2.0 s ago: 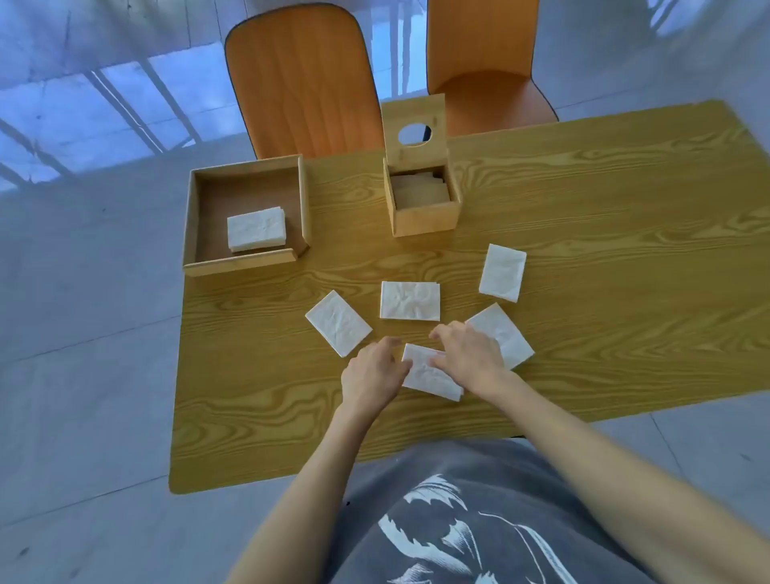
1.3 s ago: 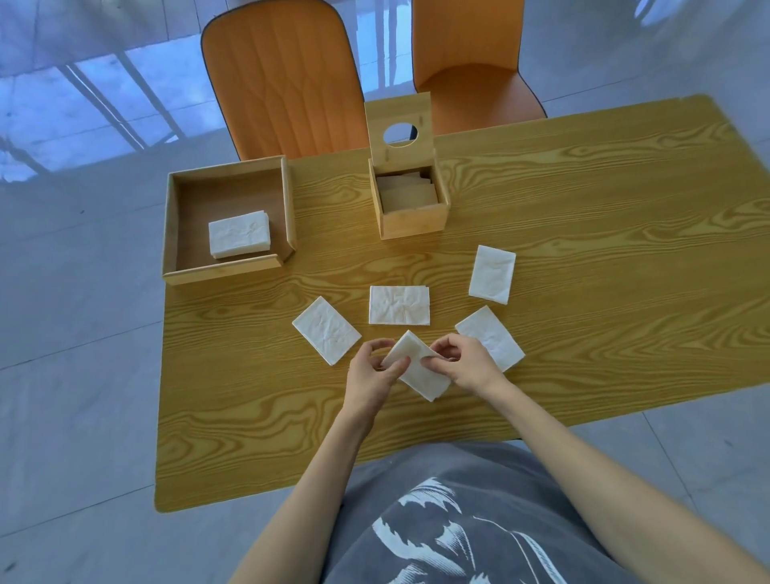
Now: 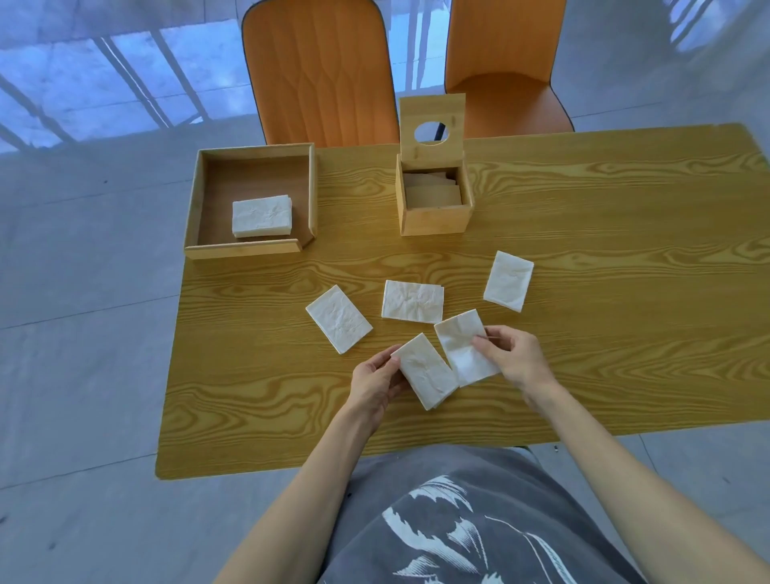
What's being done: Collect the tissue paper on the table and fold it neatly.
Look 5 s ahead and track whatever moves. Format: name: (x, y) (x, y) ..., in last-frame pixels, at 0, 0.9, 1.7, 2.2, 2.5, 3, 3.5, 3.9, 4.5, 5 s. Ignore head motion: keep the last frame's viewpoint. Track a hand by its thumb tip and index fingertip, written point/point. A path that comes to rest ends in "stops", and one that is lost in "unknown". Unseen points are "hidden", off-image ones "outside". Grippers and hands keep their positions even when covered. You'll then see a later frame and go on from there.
white folded tissue: (426, 371) (414, 376) (399, 383) (397, 392) (392, 393) (375, 395) (363, 397) (363, 391) (387, 374) hidden
white folded tissue: (466, 347) (418, 367) (401, 375) hidden hidden hidden hidden hidden hidden hidden
white folded tissue: (413, 301) (413, 301) (412, 311) (410, 358) (398, 383) (380, 385) (367, 387) (367, 383) (393, 367) hidden
white folded tissue: (338, 319) (338, 319) (338, 319) (338, 319) (338, 319) (338, 319) (335, 319) (345, 315) (422, 301) (403, 352)
left hand: (401, 358)/(406, 349) (402, 364)/(394, 352) (380, 374)/(377, 362) (369, 375)/(373, 367) (359, 378)/(366, 372) (360, 387)/(352, 374) (341, 386)/(336, 378) (340, 380)/(335, 372) (364, 354)/(359, 345) (378, 338)/(374, 332)
right hand: (473, 341)/(473, 333) (416, 346)/(428, 338) (414, 304)/(423, 288) (413, 350)/(413, 321) (398, 381)/(399, 353) (374, 373)/(384, 355) (338, 319)/(358, 301) (351, 318)/(357, 300) (429, 310)/(428, 307) (414, 357)/(414, 349)

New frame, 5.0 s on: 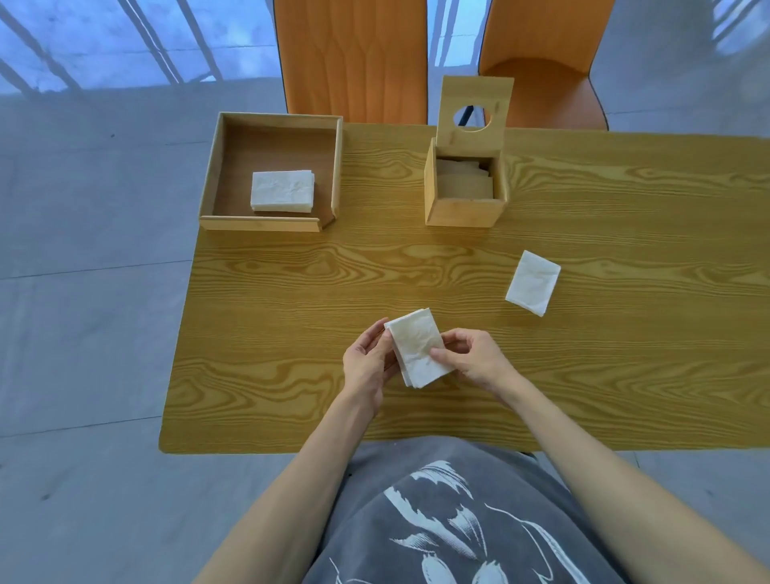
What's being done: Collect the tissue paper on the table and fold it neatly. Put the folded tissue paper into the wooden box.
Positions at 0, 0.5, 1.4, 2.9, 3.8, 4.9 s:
white folded tissue: (419, 347) (432, 343) (462, 330) hidden hidden hidden
white folded tissue: (533, 283) (533, 283) (529, 283) (460, 305) (467, 283) (467, 183)
left hand: (395, 331)/(391, 323) (418, 335)/(403, 320) (446, 321)/(433, 309) (452, 313)/(444, 282) (451, 281)/(449, 265) (450, 158)/(444, 156)
right hand: (430, 354)/(431, 345) (463, 322)/(473, 320) (532, 282)/(547, 281) (474, 321)/(474, 305) (485, 285)/(483, 269) (486, 161)/(489, 163)

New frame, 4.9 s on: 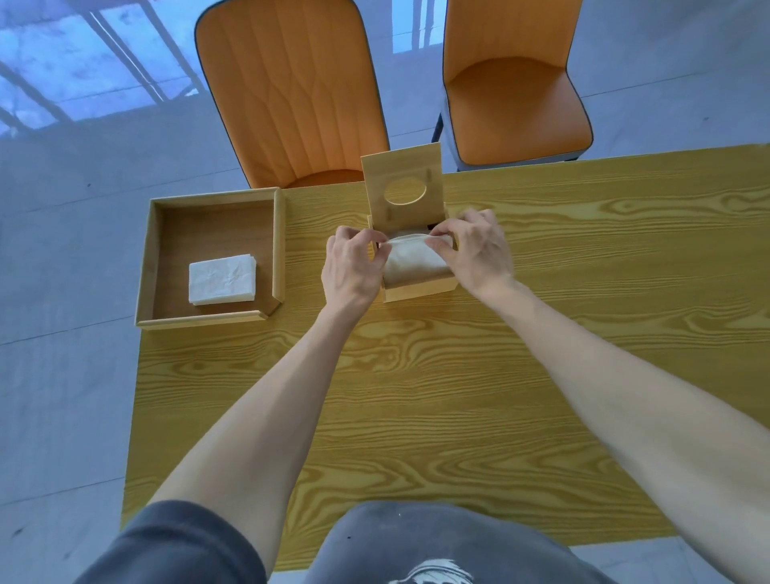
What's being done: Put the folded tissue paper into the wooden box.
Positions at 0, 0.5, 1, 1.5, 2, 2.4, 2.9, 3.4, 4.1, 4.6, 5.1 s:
stack of white tissues: (223, 279) (223, 279) (223, 279) (223, 279) (218, 279) (218, 281) (209, 281) (219, 272) (397, 243) (418, 251) (418, 251)
left hand: (388, 241)/(384, 235) (380, 246)/(374, 247) (252, 288)/(252, 301) (179, 273)/(164, 261) (187, 279)/(165, 266) (202, 287)/(198, 276) (199, 303)/(196, 271) (206, 283)/(203, 270) (369, 229)/(369, 227) (389, 237)/(381, 230) (384, 244)/(361, 223)
right hand: (429, 239)/(435, 236) (440, 243)/(437, 231) (310, 251)/(313, 253) (231, 274)/(243, 262) (224, 283)/(225, 275) (230, 284)/(231, 267) (229, 290)/(218, 264) (244, 268)/(239, 252) (418, 239)/(427, 218) (441, 234)/(446, 218) (442, 237)/(455, 197)

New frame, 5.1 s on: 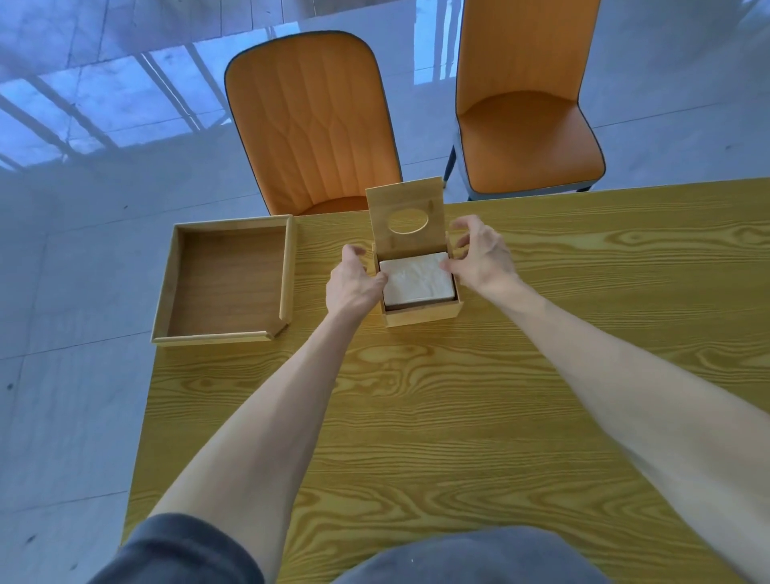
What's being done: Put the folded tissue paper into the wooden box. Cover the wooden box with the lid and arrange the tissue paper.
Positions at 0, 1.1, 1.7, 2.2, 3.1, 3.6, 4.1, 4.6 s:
wooden lid with oval hole: (407, 219) (417, 238) (418, 248) (417, 275) stops
left hand: (385, 271)/(365, 251) (383, 258)/(381, 243) (384, 249)/(379, 258) (389, 297)/(373, 278) stops
right hand: (443, 265)/(456, 227) (450, 250)/(450, 234) (449, 247)/(458, 247) (448, 290)/(464, 265) (402, 271)/(407, 260) (420, 262)/(416, 269) (417, 270)/(423, 261) (417, 264)/(421, 260)

